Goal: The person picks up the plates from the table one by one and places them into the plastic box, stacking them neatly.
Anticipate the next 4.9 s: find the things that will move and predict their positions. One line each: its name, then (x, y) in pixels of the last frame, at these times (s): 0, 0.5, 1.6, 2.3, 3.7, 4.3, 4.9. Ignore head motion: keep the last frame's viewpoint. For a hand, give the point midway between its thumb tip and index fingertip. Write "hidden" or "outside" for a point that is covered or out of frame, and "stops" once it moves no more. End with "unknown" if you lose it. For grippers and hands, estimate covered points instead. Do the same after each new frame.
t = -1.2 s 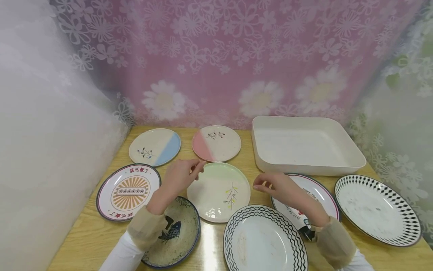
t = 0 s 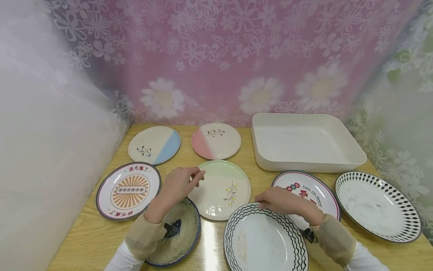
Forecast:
white plate with black wavy rim: (265, 242) (265, 241) (252, 188) (248, 182) (291, 133) (288, 139) (282, 141)
left hand: (209, 176) (208, 177) (220, 168) (223, 168) (267, 129) (267, 135) (270, 142)
right hand: (264, 207) (269, 206) (281, 168) (278, 167) (320, 157) (319, 165) (317, 165)

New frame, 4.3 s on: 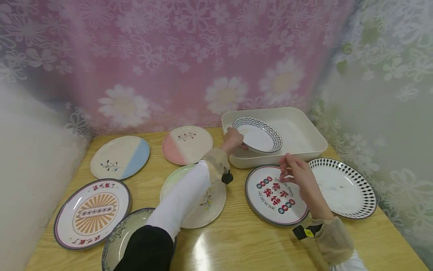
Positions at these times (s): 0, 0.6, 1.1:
left hand: (239, 133) (242, 138) (245, 140)

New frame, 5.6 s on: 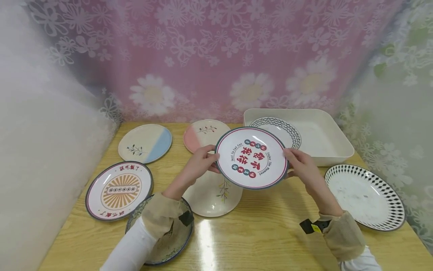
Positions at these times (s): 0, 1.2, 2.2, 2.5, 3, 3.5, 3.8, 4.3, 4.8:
white plate with red Chinese characters: (252, 157) (286, 120) (280, 129) (278, 130) (278, 127) (280, 129) (281, 131) stops
left hand: (226, 152) (263, 126) (261, 132) (258, 134) (259, 135) (261, 142) (260, 140) (266, 139) (281, 130)
right hand: (286, 151) (298, 157) (300, 163) (298, 163) (299, 165) (299, 165) (301, 167) (313, 163) (343, 147)

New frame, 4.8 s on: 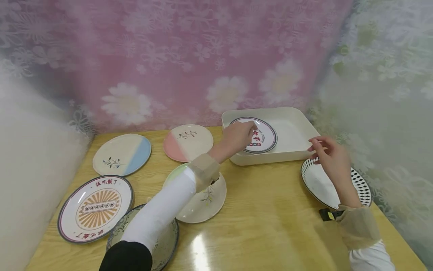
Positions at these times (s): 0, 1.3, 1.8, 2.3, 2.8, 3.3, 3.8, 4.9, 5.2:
white plate with black diamond rim: (336, 185) hidden hidden hidden (302, 159) (257, 158) (246, 165) (259, 124) (256, 127)
left hand: (257, 129) (235, 151) (236, 153) (236, 153) (241, 151) (232, 149) (221, 158) (237, 125) (239, 127)

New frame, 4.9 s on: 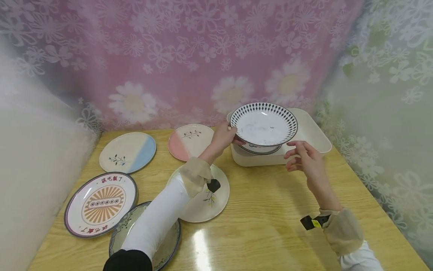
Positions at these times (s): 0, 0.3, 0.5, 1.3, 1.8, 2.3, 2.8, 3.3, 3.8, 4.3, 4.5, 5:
white plate with black diamond rim: (264, 125) (261, 128) (259, 131) stops
left hand: (241, 126) (243, 128) (243, 129) (244, 133) (244, 136) (244, 141) (242, 134) (241, 129) (231, 128) (198, 140) (185, 153) (179, 174)
right hand: (295, 143) (294, 145) (294, 147) (294, 148) (294, 149) (292, 150) (292, 151) (290, 150) (282, 149) (274, 150) (270, 151) (265, 152)

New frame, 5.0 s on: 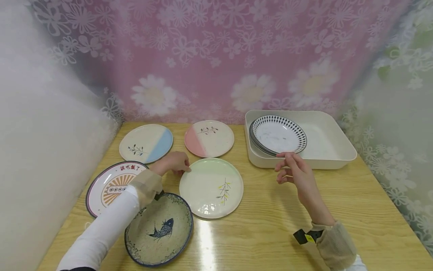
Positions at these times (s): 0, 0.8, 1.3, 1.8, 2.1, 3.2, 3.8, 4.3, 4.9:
cream and green plate with yellow sprig: (211, 188) (214, 187) (220, 185) (225, 178) (237, 169) (264, 168) (289, 130) (286, 133) (284, 135)
left hand: (194, 170) (198, 165) (206, 161) (208, 154) (215, 148) (231, 147) (225, 150) (218, 149) (217, 151)
right hand: (285, 156) (285, 157) (284, 158) (283, 161) (280, 163) (296, 168) (318, 139) (311, 140) (309, 143)

